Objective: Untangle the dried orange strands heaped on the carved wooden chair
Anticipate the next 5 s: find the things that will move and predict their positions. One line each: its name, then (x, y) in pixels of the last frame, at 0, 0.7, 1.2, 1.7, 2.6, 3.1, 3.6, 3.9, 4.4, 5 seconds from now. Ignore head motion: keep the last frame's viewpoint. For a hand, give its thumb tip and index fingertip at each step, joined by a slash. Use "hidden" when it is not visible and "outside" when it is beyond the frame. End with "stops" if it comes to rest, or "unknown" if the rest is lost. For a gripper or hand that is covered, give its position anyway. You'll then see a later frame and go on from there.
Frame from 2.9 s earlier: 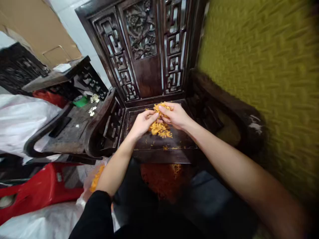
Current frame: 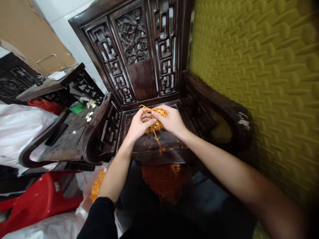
orange branched sprig: (153, 121) (152, 128) (150, 125) (145, 123) (149, 112) (143, 117) (137, 120) (131, 113) (143, 121) (127, 123)
handful of small orange pieces: (161, 113) (160, 115) (171, 107) (168, 117) (175, 103) (169, 108) (168, 116) (166, 122) (161, 118) (174, 107)
left hand: (157, 120)/(151, 112) (155, 122)/(154, 114) (151, 119)/(150, 114) (145, 113)/(143, 109) (141, 110)/(136, 109) (133, 107)/(128, 107) (128, 107)/(125, 107) (126, 106)/(122, 107) (140, 113)/(137, 111) (119, 109)/(118, 110)
right hand: (152, 113)/(152, 110) (152, 115)/(151, 117) (169, 95)/(171, 101) (163, 113)/(156, 109) (170, 94)/(171, 101) (159, 102)/(158, 103) (149, 124)/(151, 128) (158, 119)/(154, 122) (150, 119)/(150, 119) (167, 106)/(166, 103)

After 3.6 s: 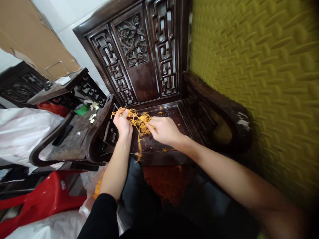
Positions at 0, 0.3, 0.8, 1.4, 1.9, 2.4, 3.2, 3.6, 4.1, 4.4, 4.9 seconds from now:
orange branched sprig: (137, 121) (131, 114) (142, 122) (127, 124) (132, 124) (139, 122) (140, 122) (147, 124) (143, 123) (145, 108) (169, 174)
handful of small orange pieces: (166, 117) (164, 122) (160, 119) (172, 108) (180, 104) (160, 121) (167, 116) (153, 123) (160, 131) (176, 115) (186, 104)
left hand: (128, 108)/(125, 109) (126, 107)/(122, 108) (139, 114)/(136, 112) (119, 111)/(118, 112) (126, 117)/(123, 115) (135, 115)/(132, 113) (135, 111)/(132, 111) (145, 116)/(141, 116) (130, 109)/(127, 111) (125, 108)/(123, 110) (160, 173)/(166, 162)
right hand: (148, 125)/(150, 129) (156, 120)/(153, 123) (148, 120)/(149, 119) (165, 107)/(164, 104) (176, 98)/(178, 100) (148, 124)/(148, 123) (155, 118)/(159, 119) (145, 127)/(146, 114) (151, 124)/(153, 128) (166, 108)/(168, 114) (186, 87)/(184, 96)

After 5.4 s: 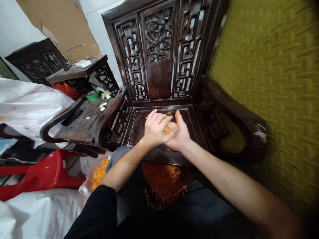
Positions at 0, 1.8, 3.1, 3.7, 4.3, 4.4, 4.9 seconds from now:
orange branched sprig: (156, 123) (156, 123) (156, 123) (156, 123) (155, 122) (155, 122) (147, 104)
left hand: (180, 133)/(176, 120) (96, 168)/(95, 165) unknown
right hand: (176, 109)/(159, 117) (159, 148)/(159, 150) (163, 133)/(165, 127) (169, 115)/(170, 108) (172, 111)/(171, 112) (173, 109)/(172, 110) (180, 94)/(178, 95)

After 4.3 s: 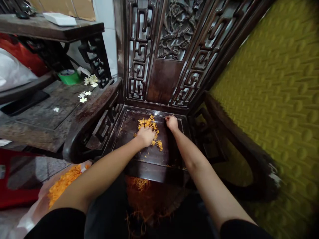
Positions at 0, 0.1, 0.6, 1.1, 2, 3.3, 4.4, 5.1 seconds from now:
orange branched sprig: (148, 127) (148, 128) (148, 108) (157, 115) (152, 111) (175, 137) (175, 155) (176, 163)
left hand: (152, 140)/(152, 136) (150, 140)/(152, 136) (144, 104)/(144, 103) (149, 110)/(153, 109) (140, 101)/(145, 104) (163, 127)/(161, 122) (175, 127)/(170, 129) (176, 130)/(172, 134)
right hand: (167, 118)/(165, 119) (169, 116)/(167, 117) (189, 105)/(185, 105) (157, 130)/(161, 118) (178, 126)/(178, 120) (194, 110)/(176, 111) (189, 114)/(189, 110) (197, 110)/(197, 115)

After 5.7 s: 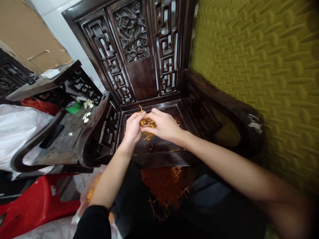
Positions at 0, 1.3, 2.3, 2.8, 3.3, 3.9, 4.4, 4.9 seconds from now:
orange branched sprig: (147, 125) (135, 127) (147, 130) (145, 125) (137, 116) (137, 129) (151, 134) (133, 120)
handful of small orange pieces: hidden (165, 110) (155, 117) (156, 114) (206, 79) (172, 105) (154, 121) (184, 96)
left hand: (146, 112)/(144, 117) (131, 104)/(129, 112) (147, 111)/(147, 108) (148, 117)/(143, 114) (128, 112)/(126, 112) (134, 112)/(131, 112) (149, 115)/(143, 118) (131, 105)/(126, 109)
right hand: (143, 127)/(144, 121) (160, 101)/(163, 104) (149, 118)/(147, 118) (152, 113)/(149, 114) (204, 71)/(200, 78) (165, 100)/(162, 94) (148, 122)/(146, 117) (174, 92)/(172, 92)

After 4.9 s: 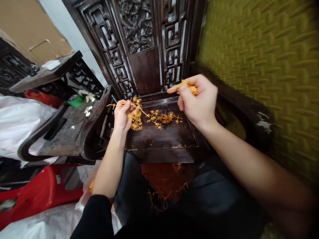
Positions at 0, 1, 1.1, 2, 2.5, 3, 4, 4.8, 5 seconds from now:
orange branched sprig: (135, 114) (144, 147) hidden hidden hidden hidden hidden hidden hidden
orange branched sprig: (164, 119) (158, 110) (153, 116) (153, 125) (165, 130) (157, 122) (136, 115) (140, 130) (137, 119)
handful of small orange pieces: (189, 89) (166, 102) (165, 101) (160, 112) hidden hidden (154, 120) (157, 117) (158, 117)
left hand: (133, 98)/(127, 102) (149, 160)/(161, 134) (136, 113)/(137, 106) (152, 107)/(149, 114) (169, 115)/(160, 123) (155, 109)/(150, 117) (127, 97)/(124, 104) (133, 101)/(132, 105) (132, 101)/(132, 105)
right hand: (179, 84)/(177, 84) (157, 103)/(161, 107) (157, 101)/(159, 106) (162, 93)/(154, 100) unknown

